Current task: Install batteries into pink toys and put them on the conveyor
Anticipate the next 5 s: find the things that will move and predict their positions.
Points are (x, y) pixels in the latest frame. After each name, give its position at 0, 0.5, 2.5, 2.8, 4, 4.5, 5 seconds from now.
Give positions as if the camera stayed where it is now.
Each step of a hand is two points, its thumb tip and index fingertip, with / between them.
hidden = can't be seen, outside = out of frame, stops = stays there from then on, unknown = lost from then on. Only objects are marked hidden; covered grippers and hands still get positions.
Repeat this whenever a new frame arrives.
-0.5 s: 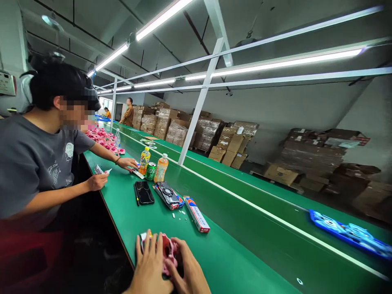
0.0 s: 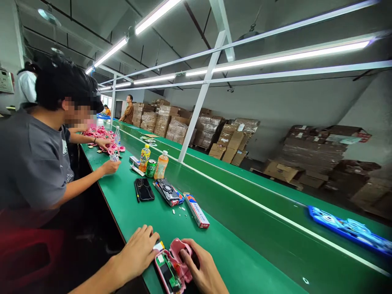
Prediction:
pink toy camera: (173, 265) (173, 275) (173, 275) (175, 272) (178, 272) stops
small flat battery: (159, 247) (160, 248) (167, 258) (169, 279) (170, 280) (175, 280) (176, 290)
left hand: (155, 251)/(158, 244) (166, 251)/(162, 250) (167, 268)/(176, 252) (166, 283)/(186, 257) (169, 265)/(169, 278) (167, 292)/(173, 281) outside/(172, 288)
right hand: (179, 247)/(177, 247) (170, 248)/(164, 244) unknown

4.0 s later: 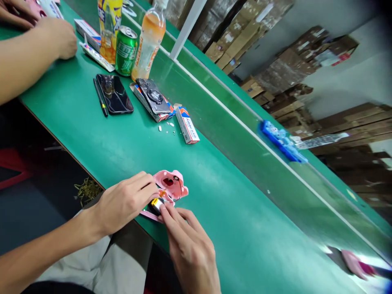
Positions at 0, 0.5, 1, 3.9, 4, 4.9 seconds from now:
pink toy camera: (165, 193) (167, 193) (165, 196) hidden (209, 233) (262, 163)
left hand: (157, 193)/(155, 200) (153, 215)/(159, 202) (150, 212)/(157, 206) unknown
right hand: (169, 221)/(158, 206) (163, 221)/(153, 204) (162, 175)/(182, 186) unknown

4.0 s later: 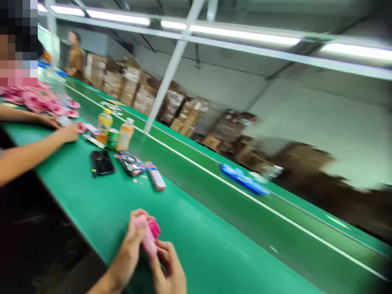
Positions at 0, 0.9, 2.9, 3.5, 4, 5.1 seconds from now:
pink toy camera: (149, 234) (207, 198) (245, 220) stops
left hand: (147, 219)/(147, 212) (113, 222)/(114, 198) (122, 226)/(122, 210) (125, 223)/(125, 207) (126, 224)/(126, 207) (85, 160)/(84, 144)

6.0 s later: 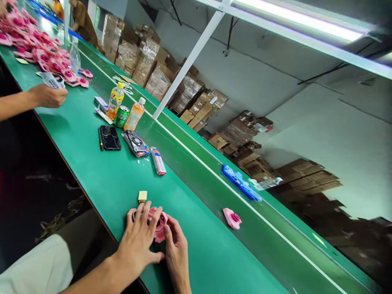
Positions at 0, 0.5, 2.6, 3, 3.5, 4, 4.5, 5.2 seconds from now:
pink toy camera: (154, 223) (149, 231) (147, 224) (145, 221) (143, 223) (145, 221) (147, 221) (143, 224)
small flat battery: (143, 196) (141, 200) (146, 224) (140, 224) (142, 221) (133, 224) (135, 222) (135, 230)
left hand: (158, 247)/(159, 210) (143, 208)/(142, 202) (146, 227)/(152, 225) (143, 227)/(151, 225) (138, 215)/(142, 220) (138, 211)/(139, 220) (134, 226)/(139, 221) (130, 231)/(140, 223)

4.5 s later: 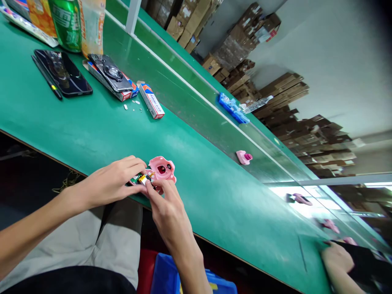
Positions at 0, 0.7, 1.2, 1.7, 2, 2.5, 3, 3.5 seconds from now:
pink toy camera: (157, 174) (154, 179) (156, 182) (176, 172) (177, 159) (172, 162) (156, 161) (157, 165)
small flat battery: (144, 180) (146, 187) (149, 189) (162, 180) hidden hidden hidden hidden
left hand: (143, 183)/(148, 177) (140, 189)/(150, 179) (143, 193)/(152, 179) (139, 159)/(152, 132) (151, 136)/(176, 121) (155, 155)/(153, 129) (150, 158)/(140, 141) (156, 158)/(147, 146)
right hand: (150, 192)/(140, 183) (169, 197)/(163, 194) (147, 165)/(167, 166) (205, 172)/(183, 138) (230, 157)/(199, 130) (180, 179)/(171, 163) (168, 179)/(161, 171) (163, 178)/(171, 169)

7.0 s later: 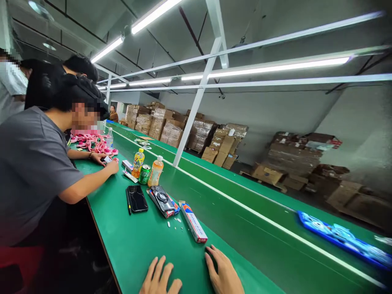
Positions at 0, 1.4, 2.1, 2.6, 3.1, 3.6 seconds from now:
pink toy camera: hidden (117, 183) (120, 188) outside outside outside
right hand: (206, 256)/(203, 249) (211, 253)/(214, 246) (202, 256)/(204, 247) outside (170, 272)/(169, 262) (170, 269)/(166, 271)

